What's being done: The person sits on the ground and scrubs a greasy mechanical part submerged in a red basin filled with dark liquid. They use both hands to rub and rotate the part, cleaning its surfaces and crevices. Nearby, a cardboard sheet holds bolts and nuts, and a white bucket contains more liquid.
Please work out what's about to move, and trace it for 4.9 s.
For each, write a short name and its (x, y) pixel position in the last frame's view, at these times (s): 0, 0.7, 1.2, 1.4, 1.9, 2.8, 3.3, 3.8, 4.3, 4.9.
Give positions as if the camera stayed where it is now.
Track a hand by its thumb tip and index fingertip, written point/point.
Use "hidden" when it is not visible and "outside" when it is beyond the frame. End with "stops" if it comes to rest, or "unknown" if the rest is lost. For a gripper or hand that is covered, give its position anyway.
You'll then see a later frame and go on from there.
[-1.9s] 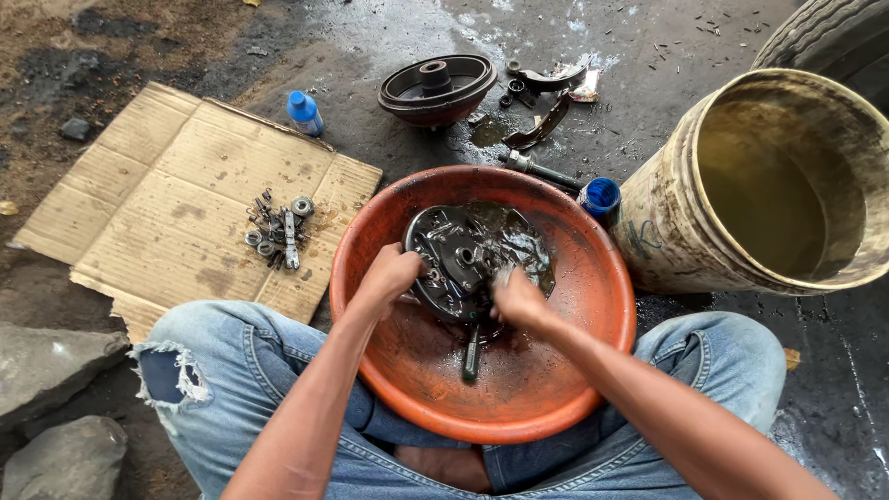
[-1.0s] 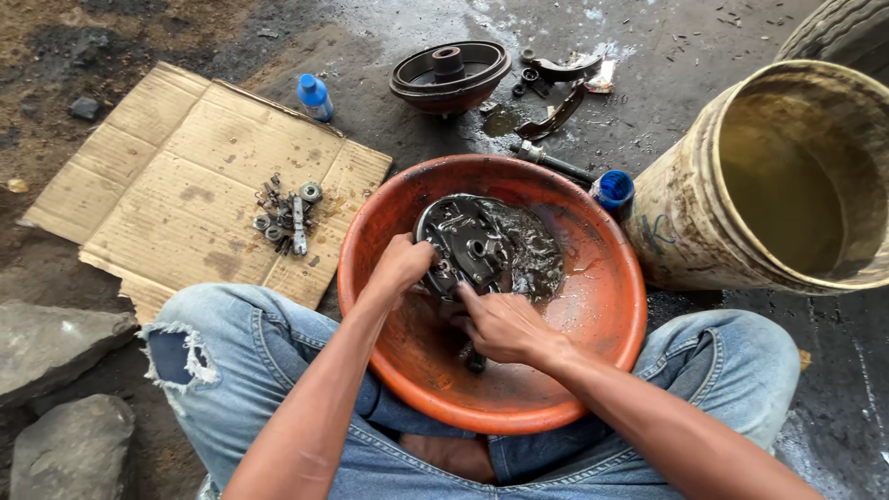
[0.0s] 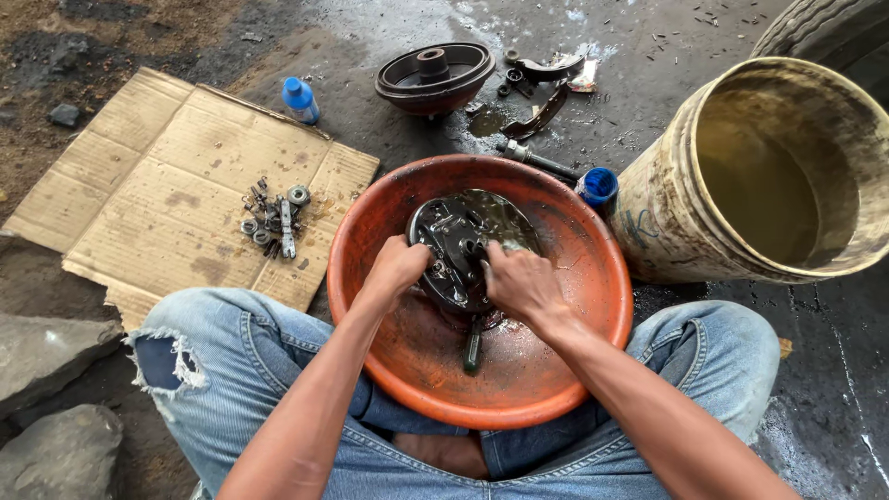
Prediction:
round black brake backing plate: (451, 254) (453, 256) (453, 251) (457, 252) (458, 260) (453, 267) (472, 263) (485, 258) (502, 275) (469, 277)
small dark scrubbing pad: (482, 256) (512, 262) (491, 259) (531, 257) (494, 238) (512, 274) (502, 213) (505, 219) (537, 220) (527, 241)
left hand: (425, 259)/(423, 259) (424, 260)/(416, 260) (433, 260)/(429, 260) (434, 262)/(427, 262) (440, 268)/(438, 260) (432, 266)/(430, 256) (455, 275)/(449, 265) (468, 282)/(466, 268) (460, 294)/(465, 274) (421, 263)/(413, 224)
right hand: (492, 261)/(501, 266) (515, 269)/(525, 268) (498, 269)/(505, 264) (533, 268)/(543, 257) (489, 244)/(500, 247) (528, 280)/(525, 271) (490, 215)/(491, 220) (493, 226)/(490, 227) (532, 225)/(540, 232) (535, 258)/(532, 244)

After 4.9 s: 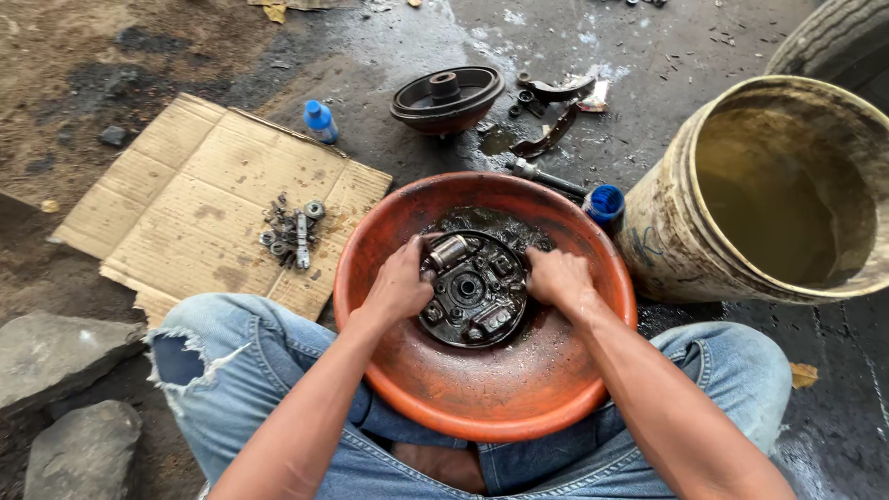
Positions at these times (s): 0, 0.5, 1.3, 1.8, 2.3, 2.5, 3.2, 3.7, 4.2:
small dark scrubbing pad: (532, 254) (472, 251) (528, 243) (527, 267) (471, 321) (451, 311) (470, 337) (467, 346) (485, 345)
left hand: (425, 273)/(419, 236) (416, 219)/(453, 241) (453, 258)/(439, 244) (462, 279)/(448, 258) (461, 265)/(446, 257) (457, 265)/(442, 254) (459, 276)/(440, 262) (463, 275)/(437, 264) (472, 276)/(449, 268)
right hand: (539, 272)/(537, 257) (464, 262)/(473, 257) (531, 244)/(542, 233) (536, 273)/(541, 262) (474, 327)/(474, 305) (450, 318)/(449, 306) (473, 342)/(477, 330) (468, 355)/(468, 337) (497, 359)/(481, 322)

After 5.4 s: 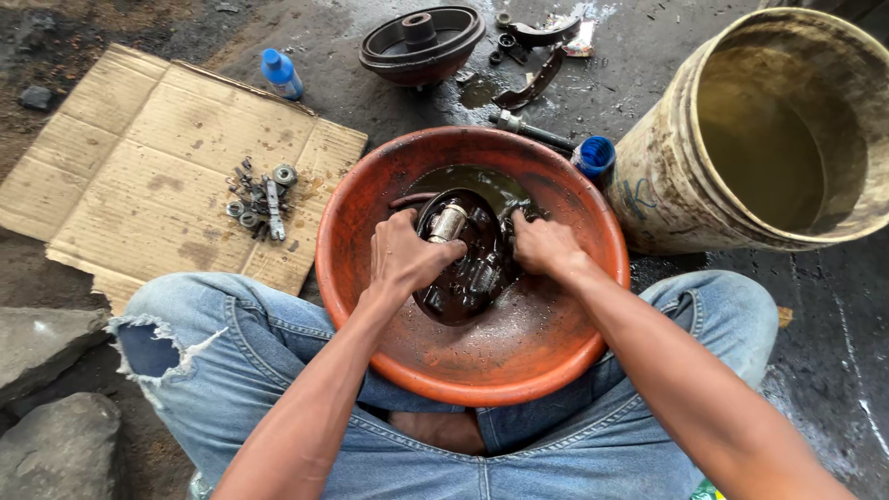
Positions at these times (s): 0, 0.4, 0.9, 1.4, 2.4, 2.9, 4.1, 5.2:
round black brake backing plate: (460, 256) (445, 240) (450, 240) (443, 238) (444, 237) (458, 235) (441, 236) (444, 232)
small dark scrubbing pad: (510, 229) (466, 269) (467, 265) (468, 260) (500, 243) hidden (456, 272) (499, 228)
left hand: (459, 245)/(434, 222) (454, 235)/(416, 217) (463, 227)/(423, 218) (452, 232)/(415, 213) (458, 231)/(417, 210) (467, 226)/(430, 204) (451, 227)/(409, 210) (452, 226)/(411, 205)
right hand: (525, 243)/(523, 221) (463, 259)/(476, 239) (463, 234)/(472, 219) (468, 254)/(477, 240) (506, 249)/(510, 239) (480, 253)/(485, 241) (471, 290)/(453, 252) (504, 230)/(502, 230)

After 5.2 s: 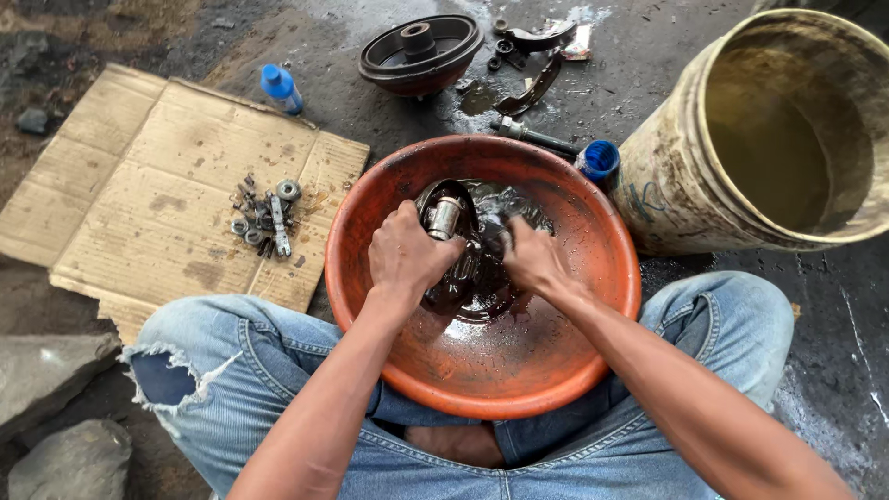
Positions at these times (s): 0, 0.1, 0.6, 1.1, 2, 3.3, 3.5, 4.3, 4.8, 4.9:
small dark scrubbing pad: (503, 239) (481, 257) (493, 252) (480, 236) (479, 234) (460, 236) (459, 236) (458, 235) (482, 234) (517, 227)
left hand: (456, 240)/(415, 220) (458, 237)/(419, 218) (465, 244)/(428, 215) (449, 236)/(410, 220) (448, 236)/(409, 219) (448, 232)/(409, 219) (446, 224)/(407, 220) (430, 201)/(399, 223) stops
right hand: (508, 241)/(505, 241) (488, 259)/(488, 253) (493, 247)/(486, 235) (479, 241)/(473, 228) (497, 244)/(483, 221) (463, 238)/(466, 231) (468, 242)/(464, 229) (459, 235)/(463, 247) (482, 238)/(493, 248) (520, 234)/(530, 233)

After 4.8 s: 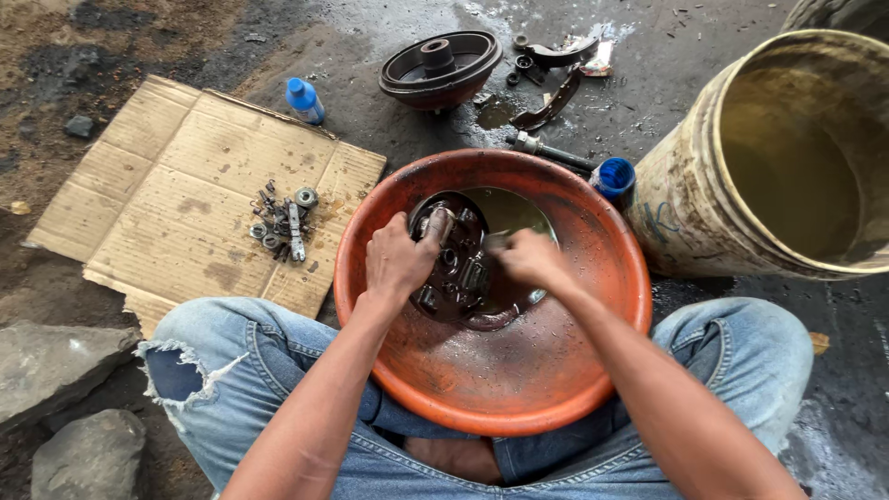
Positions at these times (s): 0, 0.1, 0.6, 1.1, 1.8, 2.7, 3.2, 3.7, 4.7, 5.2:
small dark scrubbing pad: (496, 246) (532, 239) (480, 223) (466, 243) (460, 264) (467, 243) (509, 239) (466, 270) (479, 290) (479, 296)
left hand: (445, 214)/(414, 231) (442, 216)/(412, 231) (441, 216)/(414, 232) (441, 219)/(414, 234) (441, 220)/(411, 240) (447, 222)/(416, 241) (444, 221)/(417, 238) (445, 218)/(418, 237) (443, 225)/(405, 247) (444, 224)/(403, 244)
right hand: (496, 250)/(507, 260) (535, 247)/(545, 246) (471, 232)/(487, 217) (484, 272)/(472, 244) (484, 282)/(464, 256) (461, 246)/(465, 247) (534, 246)/(508, 226) (488, 284)/(467, 263) (504, 294)/(475, 274) (496, 304)/(473, 280)

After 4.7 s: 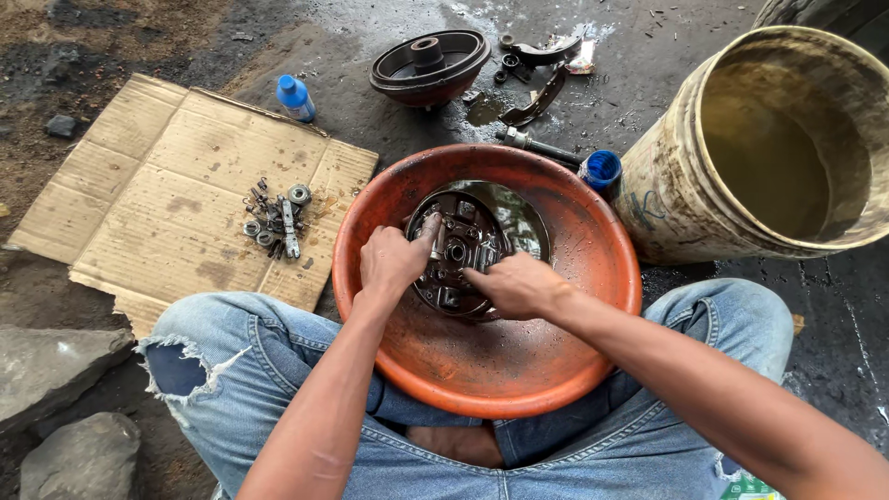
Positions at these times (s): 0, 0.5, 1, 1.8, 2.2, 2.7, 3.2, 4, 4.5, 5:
small dark scrubbing pad: (472, 282) (471, 288) (520, 251) (475, 224) (481, 215) (463, 202) (479, 202) (445, 203) (457, 199) (467, 197)
left hand: (437, 219)/(398, 242) (437, 217)/(396, 239) (442, 223)/(406, 246) (444, 224)/(412, 238) (443, 225)/(404, 239) (442, 227)/(417, 229) (445, 226)/(415, 232) (445, 244)/(411, 247) stops
right hand: (496, 285)/(468, 267) (488, 296)/(465, 272) (530, 260)/(528, 246) (477, 230)/(488, 233) (482, 203)/(491, 213) (461, 208)/(475, 207) (480, 210)/(491, 214) (459, 197)/(440, 192) (470, 194)/(454, 189) (485, 199)/(465, 192)

